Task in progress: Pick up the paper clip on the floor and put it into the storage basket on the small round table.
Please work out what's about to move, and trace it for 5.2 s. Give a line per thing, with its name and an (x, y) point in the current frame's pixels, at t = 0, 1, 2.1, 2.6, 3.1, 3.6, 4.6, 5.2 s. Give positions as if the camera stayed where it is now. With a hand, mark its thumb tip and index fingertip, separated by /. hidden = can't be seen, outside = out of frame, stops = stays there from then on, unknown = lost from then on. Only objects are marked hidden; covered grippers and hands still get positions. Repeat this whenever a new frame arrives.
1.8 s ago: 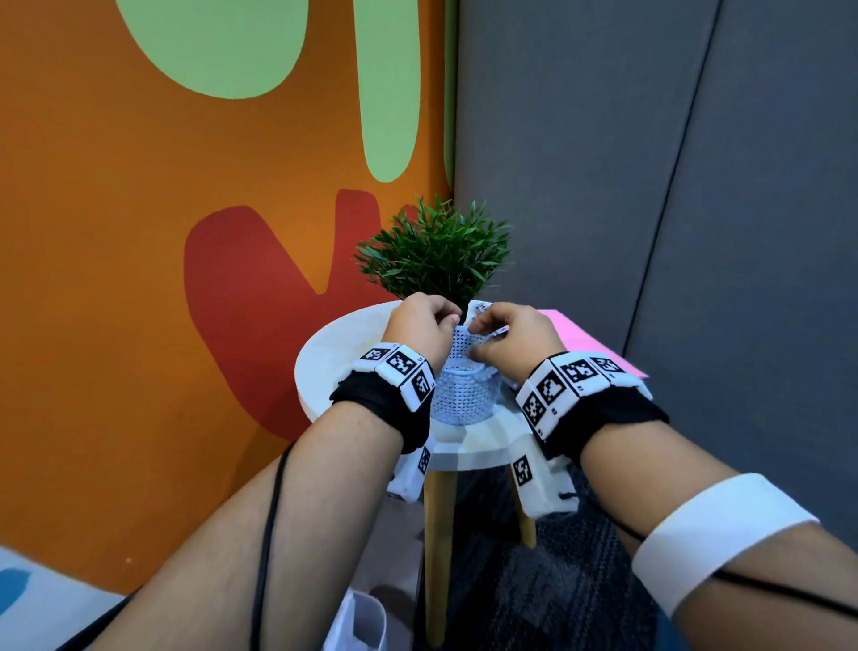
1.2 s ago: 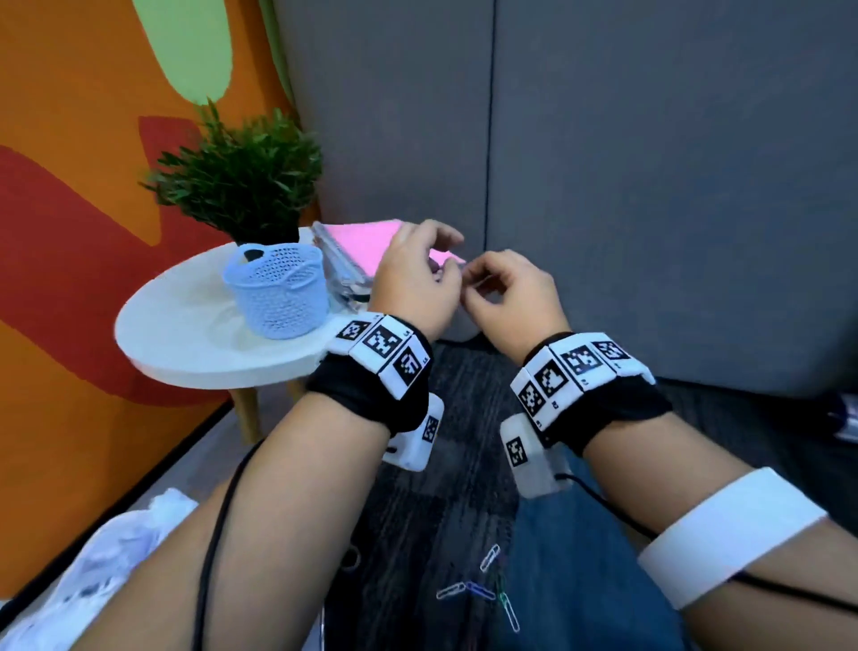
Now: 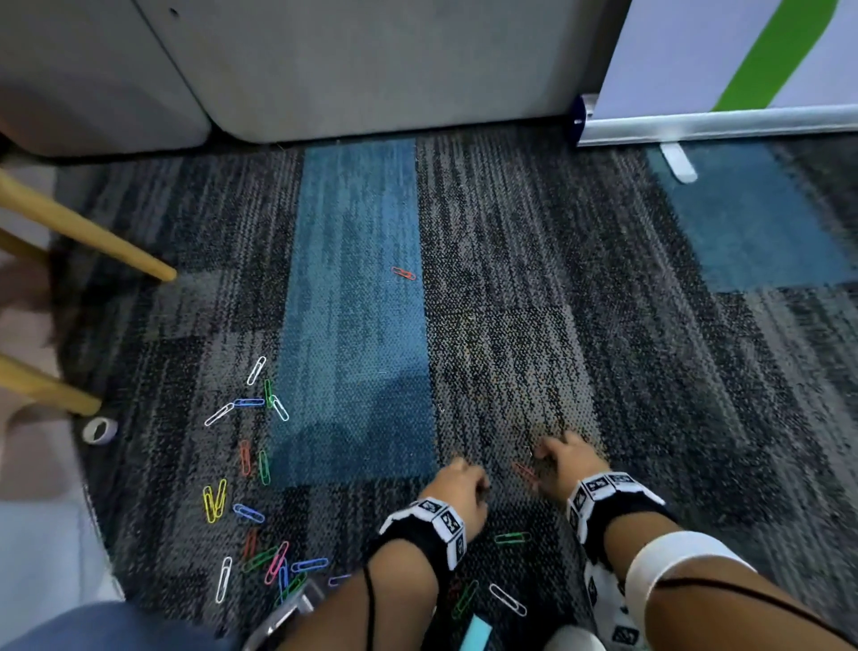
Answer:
red paper clip: (526, 475) hidden hidden hidden hidden (264, 393) outside hidden
white paper clip: (507, 599) hidden hidden hidden (364, 494) (203, 378) outside hidden
left hand: (485, 499)/(485, 483) (465, 528)/(473, 522) (377, 551)/(390, 538) (362, 526)/(380, 519) (349, 501)/(365, 494) (228, 375)/(235, 370) outside outside
right hand: (532, 484)/(538, 452) (527, 487)/(518, 469) (441, 575)/(440, 566) (432, 570)/(437, 563) (419, 542)/(426, 533) (287, 403)/(271, 407) outside outside

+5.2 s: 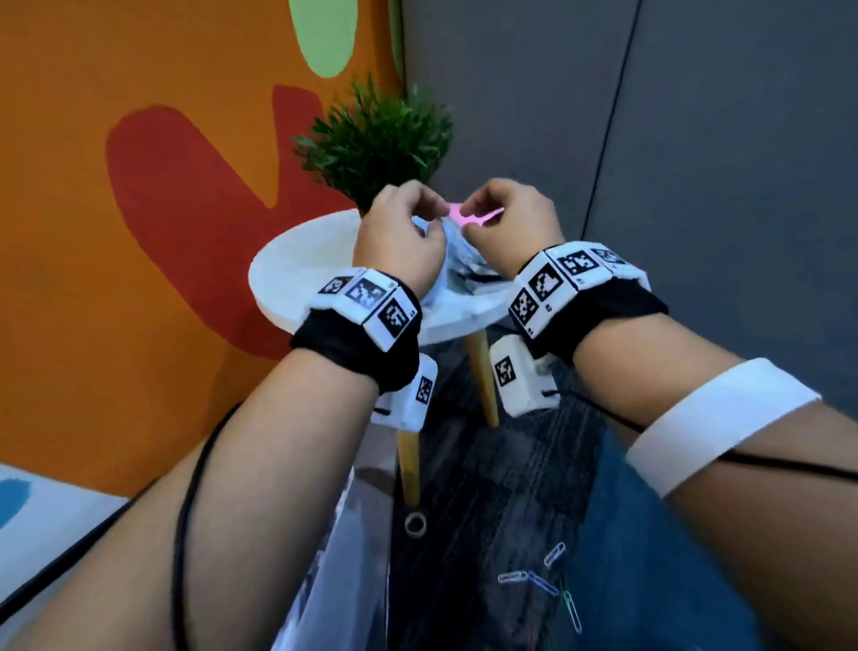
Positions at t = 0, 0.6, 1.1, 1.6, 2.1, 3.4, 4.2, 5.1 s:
white paper clip: (512, 577) (512, 577) (512, 577) (519, 631) (529, 639) (564, 634) (536, 337) (401, 223)
bunch of blue and white paper clips: (543, 584) (543, 584) (543, 584) (543, 584) (553, 634) outside (569, 366) (405, 222)
left hand: (434, 220)/(447, 209) (552, 492)/(558, 488) (547, 639)/(517, 562) outside/(533, 622) outside/(530, 625) outside/(569, 640) (546, 350)/(548, 342) (395, 212)/(392, 218)
right hand: (468, 222)/(461, 213) (596, 493)/(589, 478) (597, 633)/(576, 600) (552, 603)/(538, 549) outside/(548, 644) outside (569, 386)/(576, 384) (401, 227)/(403, 219)

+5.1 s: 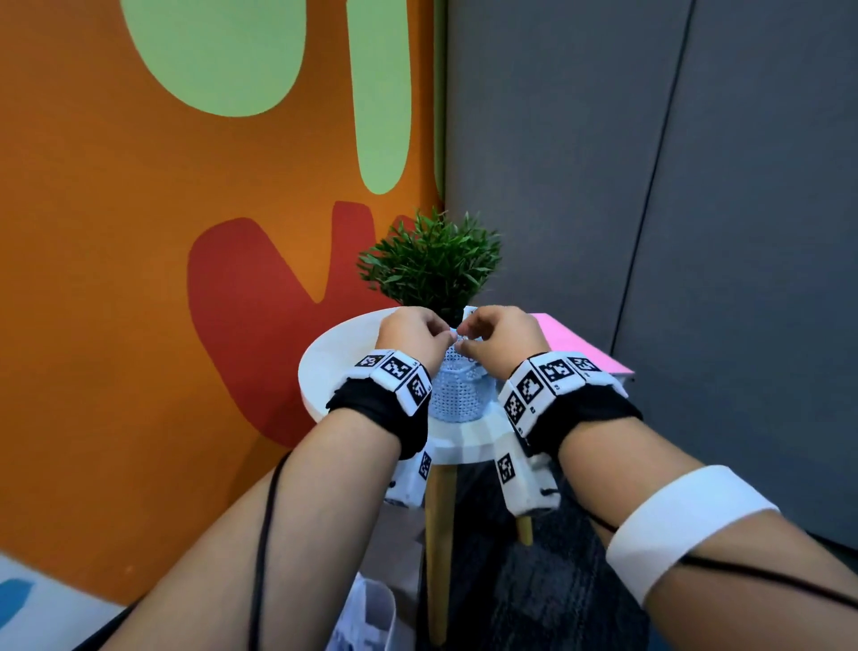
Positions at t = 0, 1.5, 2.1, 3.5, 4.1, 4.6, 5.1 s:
bunch of yellow paper clips: hidden hidden outside hidden outside (592, 501) (459, 337)
bunch of green and blue paper clips: hidden hidden hidden hidden outside (647, 481) (491, 319)
left hand: (452, 327)/(448, 331) outside outside outside outside (600, 478)/(608, 464) (464, 313)/(464, 297)
right hand: (457, 342)/(459, 334) outside outside outside outside (637, 488)/(648, 484) (497, 329)/(497, 321)

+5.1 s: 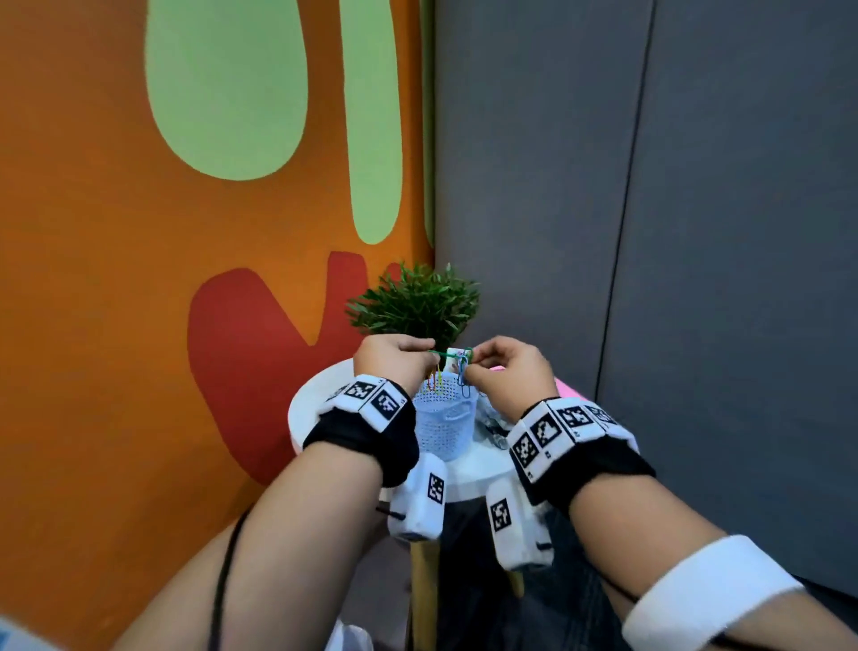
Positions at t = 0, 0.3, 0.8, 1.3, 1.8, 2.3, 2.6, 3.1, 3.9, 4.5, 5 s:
bunch of green and blue paper clips: (461, 362) (439, 376) hidden hidden hidden hidden hidden hidden hidden hidden hidden
left hand: (439, 357)/(439, 342) (430, 371)/(433, 361) (436, 371)/(445, 365) (545, 510)/(554, 504) outside outside outside outside outside outside outside
right hand: (469, 371)/(468, 364) (445, 380)/(442, 374) (455, 381)/(448, 379) (565, 513)/(553, 508) outside outside outside outside outside outside outside

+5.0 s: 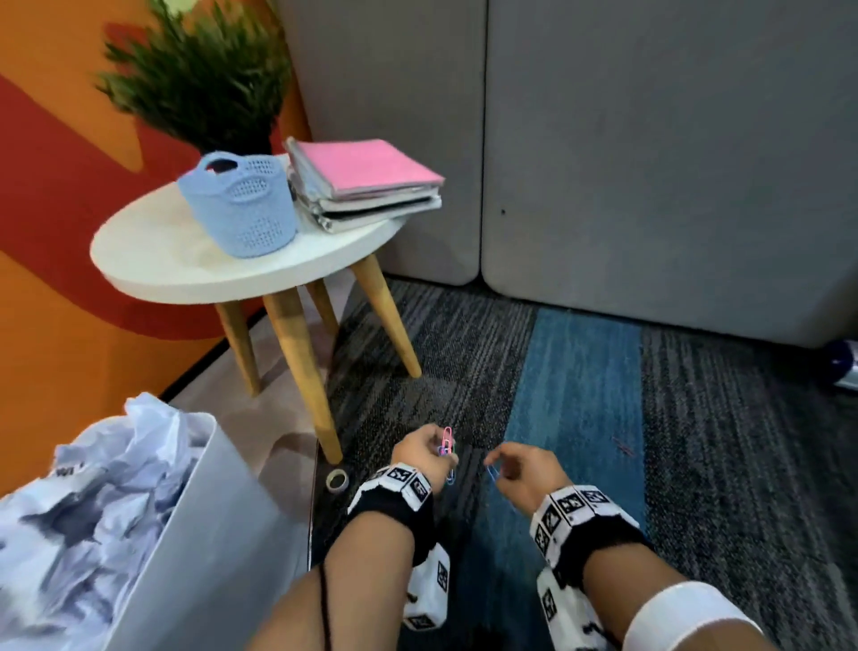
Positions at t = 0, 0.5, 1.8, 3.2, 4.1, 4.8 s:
bunch of pink and blue paper clips: (445, 442) (380, 262) hidden hidden hidden hidden
blue paper clip: (491, 471) (408, 262) hidden hidden hidden hidden
left hand: (455, 458)/(451, 454) (396, 282)/(392, 268) (222, 152)/(197, 150) outside outside outside
right hand: (506, 480)/(486, 471) (426, 279)/(405, 263) (234, 136)/(221, 140) outside outside outside

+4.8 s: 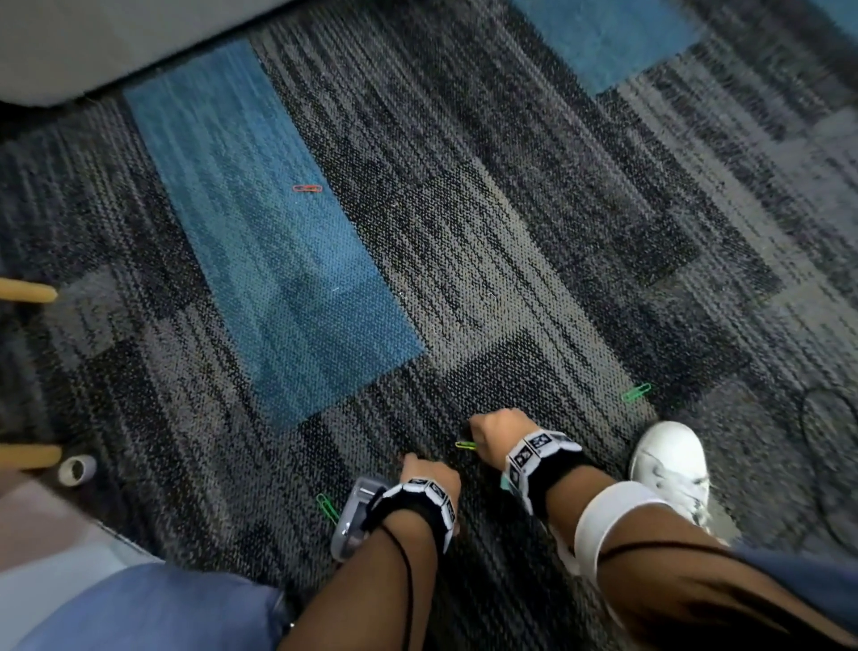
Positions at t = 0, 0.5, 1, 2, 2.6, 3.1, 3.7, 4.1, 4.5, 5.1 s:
white paper clip: hidden hidden hidden (404, 350) outside hidden hidden hidden hidden hidden
yellow paper clip: (465, 444) (486, 415) (614, 375) (537, 343) outside hidden hidden hidden hidden hidden
green paper clip: (635, 392) (635, 392) (628, 376) (541, 348) outside hidden hidden hidden hidden hidden
left hand: (456, 515)/(440, 493) (448, 507)/(442, 500) (501, 395)/(489, 390) (408, 351)/(409, 346) outside unknown
right hand: (480, 430)/(481, 428) (498, 422)/(493, 412) (635, 389)/(629, 380) (548, 357)/(548, 356) (25, 227)/(27, 213) unknown

